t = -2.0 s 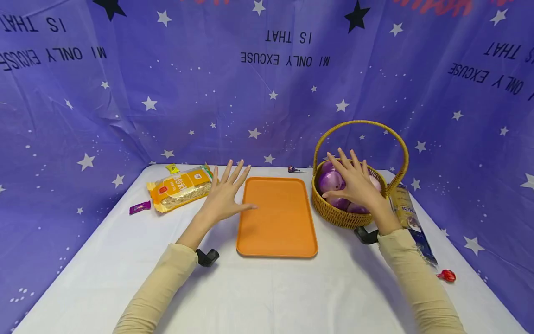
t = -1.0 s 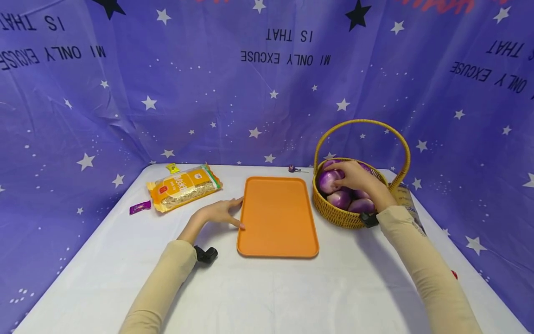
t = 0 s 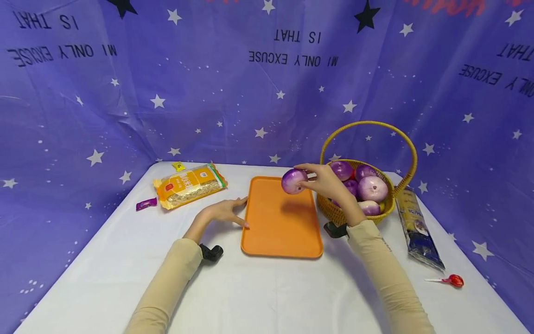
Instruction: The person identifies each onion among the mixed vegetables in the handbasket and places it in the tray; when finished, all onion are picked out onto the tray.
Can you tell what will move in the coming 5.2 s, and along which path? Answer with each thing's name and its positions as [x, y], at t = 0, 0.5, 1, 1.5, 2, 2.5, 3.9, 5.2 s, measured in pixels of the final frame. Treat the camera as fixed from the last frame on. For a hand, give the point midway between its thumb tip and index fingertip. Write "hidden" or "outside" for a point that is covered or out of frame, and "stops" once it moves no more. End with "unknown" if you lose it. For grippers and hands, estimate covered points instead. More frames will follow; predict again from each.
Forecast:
pale purple onion: [294, 182] [268, 187] [264, 183] stops
pale purple onion: [373, 189] [373, 189] [373, 189] [373, 189] [373, 189] [373, 189] [371, 188] [327, 182]
right hand: [295, 177] [268, 180] [265, 175] [265, 177] [275, 178] [303, 183] [369, 184] [326, 180]

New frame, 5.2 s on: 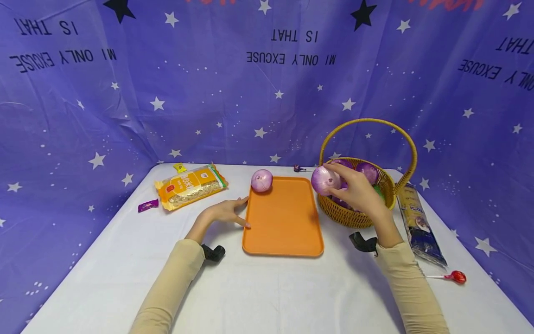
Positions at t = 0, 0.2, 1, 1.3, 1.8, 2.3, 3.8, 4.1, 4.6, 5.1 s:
pale purple onion: [325, 180] [309, 186] [282, 183] stops
purple onion: [340, 165] [340, 165] [340, 165] [340, 165] [340, 165] [340, 165] [338, 169] [339, 169] [338, 169] [324, 181]
right hand: [325, 179] [309, 184] [281, 179] [281, 179] [285, 178] [300, 182] [337, 166] [337, 167] [337, 168] [324, 182]

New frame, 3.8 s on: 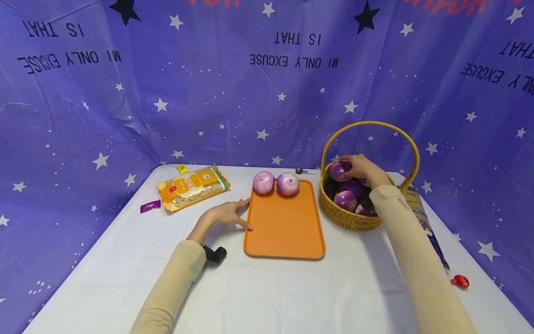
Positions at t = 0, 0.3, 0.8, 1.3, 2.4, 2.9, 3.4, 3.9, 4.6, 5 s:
purple onion: [340, 171] [341, 171] [341, 171] [326, 183] [273, 197] stops
right hand: [340, 169] [339, 169] [339, 170] [326, 184] [271, 198] [276, 198] [307, 184] [340, 181] [365, 172] [366, 172]

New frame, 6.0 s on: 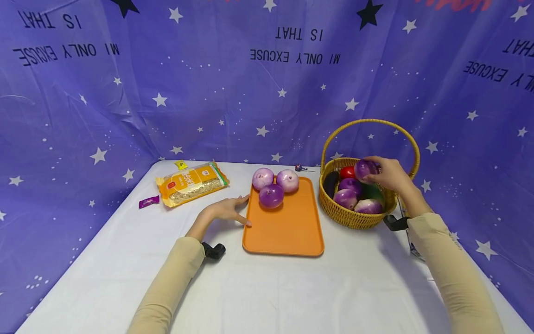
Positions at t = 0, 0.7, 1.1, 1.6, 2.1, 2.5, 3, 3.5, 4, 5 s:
purple onion: [366, 171] [322, 177] [300, 186] [294, 195] stops
purple and white onion: [345, 199] [345, 199] [345, 199] [345, 199] [345, 199] [345, 199] [345, 197] [345, 196] [337, 185] [284, 209]
right hand: [364, 169] [322, 178] [297, 186] [292, 192] [314, 185] [333, 185] [341, 193] [343, 193] [339, 180] [283, 205]

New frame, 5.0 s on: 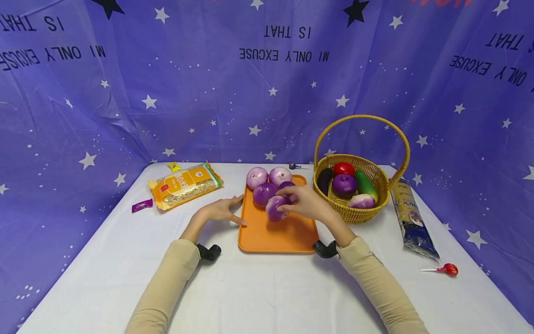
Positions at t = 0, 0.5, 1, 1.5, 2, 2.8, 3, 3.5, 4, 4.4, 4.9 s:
purple and white onion: [361, 201] [361, 201] [361, 201] [361, 201] [361, 201] [360, 202] [360, 200] [344, 186] [308, 211] [300, 212] [301, 209]
right hand: [276, 204] [271, 206] [277, 202] [307, 193] [344, 195] [357, 204] [357, 199] [346, 183] [308, 207] [298, 207] [296, 202]

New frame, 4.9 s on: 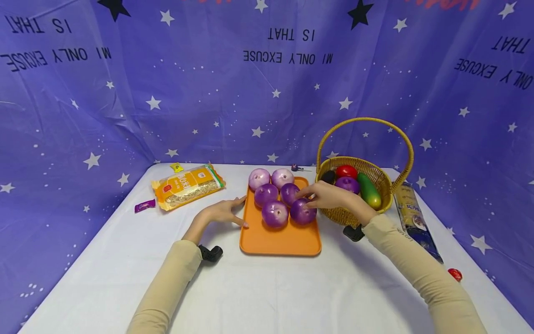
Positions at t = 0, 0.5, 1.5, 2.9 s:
dark purple onion: [347, 186] [347, 186] [347, 186] [332, 182]
right hand: [298, 204] [311, 193] [343, 180] [333, 180]

